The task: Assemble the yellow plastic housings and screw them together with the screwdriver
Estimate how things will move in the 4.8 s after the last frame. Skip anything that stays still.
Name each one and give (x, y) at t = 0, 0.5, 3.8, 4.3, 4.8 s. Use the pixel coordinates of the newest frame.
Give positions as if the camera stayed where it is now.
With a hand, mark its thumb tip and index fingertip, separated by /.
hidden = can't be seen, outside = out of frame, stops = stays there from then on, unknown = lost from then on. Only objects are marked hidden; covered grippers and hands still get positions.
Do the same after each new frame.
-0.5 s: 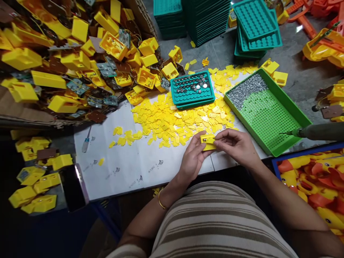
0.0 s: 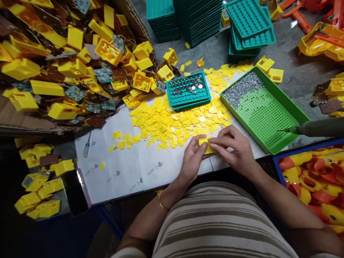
yellow plastic housing: (206, 145) (234, 148) (128, 220) hidden hidden
yellow plastic housing with wired circuit board: (142, 82) (142, 82) (142, 82) (142, 82) (133, 95)
grey electric screwdriver: (321, 128) outside (309, 132) stops
small flat yellow battery cover: (209, 145) (237, 147) hidden hidden hidden
left hand: (208, 142)/(205, 137) (237, 142)/(236, 139) (140, 223)/(137, 222) (148, 96)/(141, 68) (122, 82)/(145, 97)
right hand: (220, 146)/(214, 143) (320, 125)/(320, 105) unknown

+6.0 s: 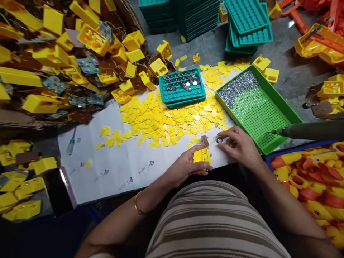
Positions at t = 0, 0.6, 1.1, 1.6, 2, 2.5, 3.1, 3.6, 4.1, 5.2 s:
yellow plastic housing with wired circuit board: (202, 156) (201, 149) (204, 151) (202, 151) (201, 151) (203, 152) (201, 151) (201, 151) (202, 152) (201, 149)
left hand: (211, 164)/(207, 148) (207, 155)/(202, 139) (202, 148)/(203, 145) (202, 150)/(201, 147) (204, 150)/(205, 140) (206, 158)/(204, 143) (203, 150)/(201, 140) (203, 149)/(201, 141) (203, 150)/(204, 144) (206, 155)/(204, 137)
right hand: (219, 143)/(217, 134) (217, 147)/(215, 144) (205, 155)/(207, 153) (208, 157)/(208, 156) (209, 156)/(209, 156) (212, 159)/(204, 159) (208, 157)/(205, 153) (207, 156)/(209, 156) (208, 158)/(210, 159) (204, 154)/(203, 153)

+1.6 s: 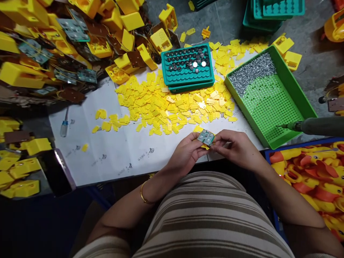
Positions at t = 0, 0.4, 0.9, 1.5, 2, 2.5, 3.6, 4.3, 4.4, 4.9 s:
left hand: (207, 141)/(205, 137) (209, 141)/(210, 130) (211, 150)/(208, 134) (208, 141)/(206, 130) (208, 140)/(206, 131) (208, 141)/(209, 134) (211, 146)/(210, 127) (208, 145)/(209, 126) (207, 144)/(208, 125) (211, 145)/(208, 124)
right hand: (212, 148)/(212, 147) (213, 147)/(213, 148) (217, 151)/(208, 150) (213, 148)/(209, 144) (211, 147)/(213, 147) (212, 150)/(214, 150) (208, 144)/(208, 143) (213, 146)/(208, 141) (213, 146)/(208, 140) (210, 145)/(211, 141)

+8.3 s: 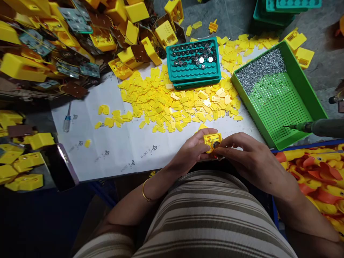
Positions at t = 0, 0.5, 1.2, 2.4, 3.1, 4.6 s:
yellow plastic housing with wired circuit board: (213, 143) (214, 146) (214, 148) (215, 136) (222, 143) (219, 137)
left hand: (214, 147)/(217, 133) (217, 154)/(218, 137) (218, 153)/(220, 138) (222, 145)/(218, 128) (225, 143)/(224, 131) (223, 137)/(221, 126)
right hand: (227, 157)/(213, 155) (228, 164)/(216, 159) (220, 149)/(218, 152) (223, 145)/(220, 143) (222, 138)/(218, 135) (227, 144)/(225, 132)

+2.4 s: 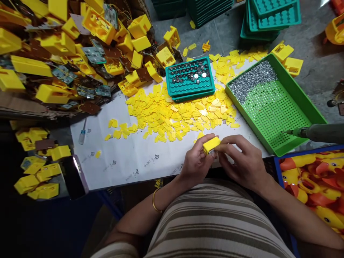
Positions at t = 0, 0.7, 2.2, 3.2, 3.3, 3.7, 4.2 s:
yellow plastic housing with wired circuit board: (211, 145) (219, 151) (215, 145) (213, 139) (221, 140) (239, 141) (240, 139)
grey electric screwdriver: (326, 133) (326, 133) (326, 133) (326, 133) outside hidden outside
left hand: (218, 153)/(215, 137) (220, 151)/(221, 139) (219, 146)/(218, 134) (214, 139)/(218, 134) (223, 140)/(225, 134) (242, 141)/(242, 137) (243, 138)/(243, 135)
right hand: (219, 153)/(216, 151) (217, 146)/(214, 144) (224, 152)/(220, 141) unknown

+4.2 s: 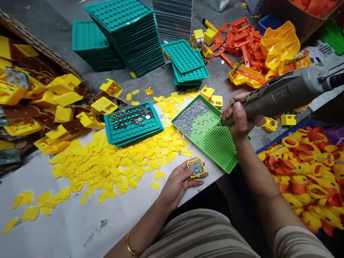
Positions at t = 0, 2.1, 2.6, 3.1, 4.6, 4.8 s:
yellow plastic housing with wired circuit board: (196, 168) (195, 169) (174, 181) (158, 198) (135, 197) (135, 196)
grey electric screwdriver: (277, 97) (255, 149) (262, 141) (257, 149) stops
left hand: (197, 167)/(199, 162) (200, 169)/(201, 167) (164, 173)/(177, 169) (159, 207)/(159, 182) (136, 204)/(140, 183) (137, 204)/(140, 183)
right hand: (235, 102)/(236, 100) (196, 198)/(198, 180) (252, 152)/(248, 140) unknown

